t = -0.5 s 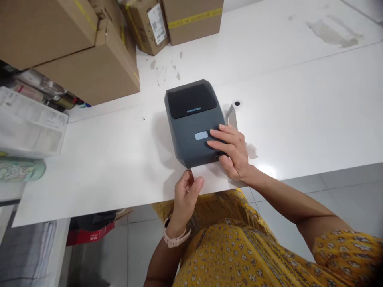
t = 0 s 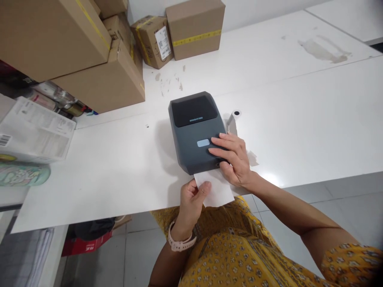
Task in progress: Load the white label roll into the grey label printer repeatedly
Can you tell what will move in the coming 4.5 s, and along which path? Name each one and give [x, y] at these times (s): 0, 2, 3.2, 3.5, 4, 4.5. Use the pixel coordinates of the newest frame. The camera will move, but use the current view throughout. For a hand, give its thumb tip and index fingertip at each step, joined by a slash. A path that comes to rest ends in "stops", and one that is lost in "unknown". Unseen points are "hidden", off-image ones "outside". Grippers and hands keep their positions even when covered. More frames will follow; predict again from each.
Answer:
grey label printer: [197, 132] [192, 121] stops
large white label roll: hidden [194, 127] [243, 66] [221, 89] stops
small white label roll: [236, 117] [236, 117] [236, 117] [236, 118] [237, 119] [233, 130]
left hand: [211, 181]/[213, 184] [184, 134]/[169, 120] [182, 135]/[165, 118] [181, 135]/[164, 118] [181, 137]/[166, 119] [182, 138]/[166, 118]
right hand: [221, 162]/[208, 148] outside [252, 50]/[238, 42] [218, 89]/[233, 64] [237, 125]/[235, 112] [233, 136]/[216, 119]

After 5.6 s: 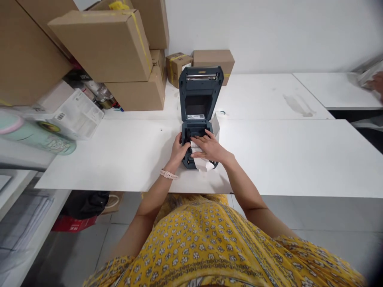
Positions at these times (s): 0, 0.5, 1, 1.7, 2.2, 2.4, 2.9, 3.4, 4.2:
grey label printer: [197, 128] [198, 126] [198, 126] [200, 125] [200, 125] [200, 125] [201, 133] [199, 141] [200, 137]
left hand: [189, 143]/[184, 132] [190, 141]/[184, 131] [190, 140]/[183, 131] [202, 157]/[202, 151] [204, 165]/[204, 153] [208, 178]/[209, 160] [173, 171]/[182, 166] [181, 161]/[183, 168] unknown
right hand: [190, 156]/[190, 139] [199, 146]/[195, 148] [196, 153]/[194, 148] [197, 155]/[194, 148] [217, 145]/[214, 138] [227, 113]/[230, 93] [222, 132]/[209, 129] [213, 164]/[202, 155] [199, 155]/[198, 151]

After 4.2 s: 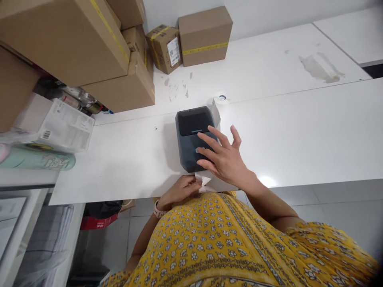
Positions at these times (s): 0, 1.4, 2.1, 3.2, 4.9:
grey label printer: [196, 138] [199, 139] [194, 125] stops
small white label roll: [197, 143] [197, 143] [197, 143] [248, 129] [236, 136]
right hand: [197, 161]/[196, 154] [223, 160]/[217, 140] [200, 96]/[194, 82] [251, 130]/[237, 110] unknown

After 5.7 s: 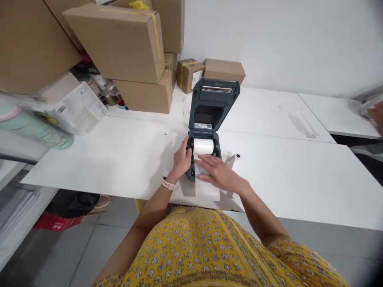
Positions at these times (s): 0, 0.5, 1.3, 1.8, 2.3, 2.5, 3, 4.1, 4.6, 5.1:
grey label printer: [205, 134] [205, 136] [206, 135] [206, 135] [209, 138] [209, 148] stops
left hand: [191, 148]/[188, 136] [192, 147]/[188, 137] [198, 162]/[187, 147] [199, 164]/[187, 149] [198, 169]/[186, 153] [195, 176]/[181, 155] [200, 161]/[198, 145] [208, 189]/[202, 200] [198, 179]/[188, 152] [202, 179]/[186, 150]
right hand: [199, 174]/[194, 158] [194, 189]/[194, 166] [195, 191]/[192, 171] [229, 147]/[228, 128] [252, 96]/[231, 94] [233, 150]/[218, 143] [219, 171]/[213, 160] [218, 169]/[213, 160] [202, 175]/[205, 164] [206, 172]/[206, 162]

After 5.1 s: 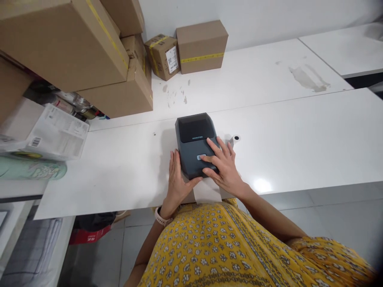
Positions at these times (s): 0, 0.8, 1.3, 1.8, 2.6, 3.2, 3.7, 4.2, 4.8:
grey label printer: [197, 145] [198, 148] [202, 145] [196, 129] [195, 126] [196, 133] stops
large white label roll: [196, 140] [196, 140] [196, 140] [196, 140] [197, 138] [223, 115] [219, 120] stops
small white label roll: [236, 140] [236, 140] [236, 140] [236, 140] [236, 140] [236, 140] [236, 140] [218, 144] [197, 148]
left hand: [201, 177]/[177, 150] [200, 175]/[177, 151] [170, 156]/[166, 133] [185, 147]/[174, 133] stops
right hand: [202, 170]/[200, 159] [207, 164]/[200, 159] [230, 130]/[203, 121] [186, 18]/[188, 35] [200, 148]/[186, 130] [222, 120]/[217, 103] [237, 130]/[233, 118] unknown

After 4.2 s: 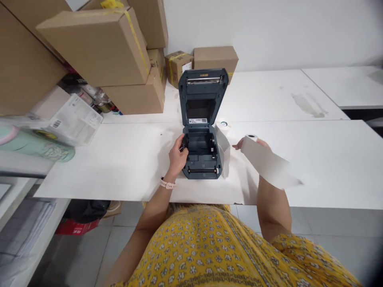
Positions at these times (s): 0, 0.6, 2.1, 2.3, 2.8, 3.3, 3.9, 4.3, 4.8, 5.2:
grey label printer: [201, 134] [201, 133] [199, 132] [200, 132] [200, 132] [202, 138] [201, 147] stops
small white label roll: [219, 150] [199, 151] [199, 151] [199, 151] [200, 151] [200, 151] hidden hidden hidden hidden

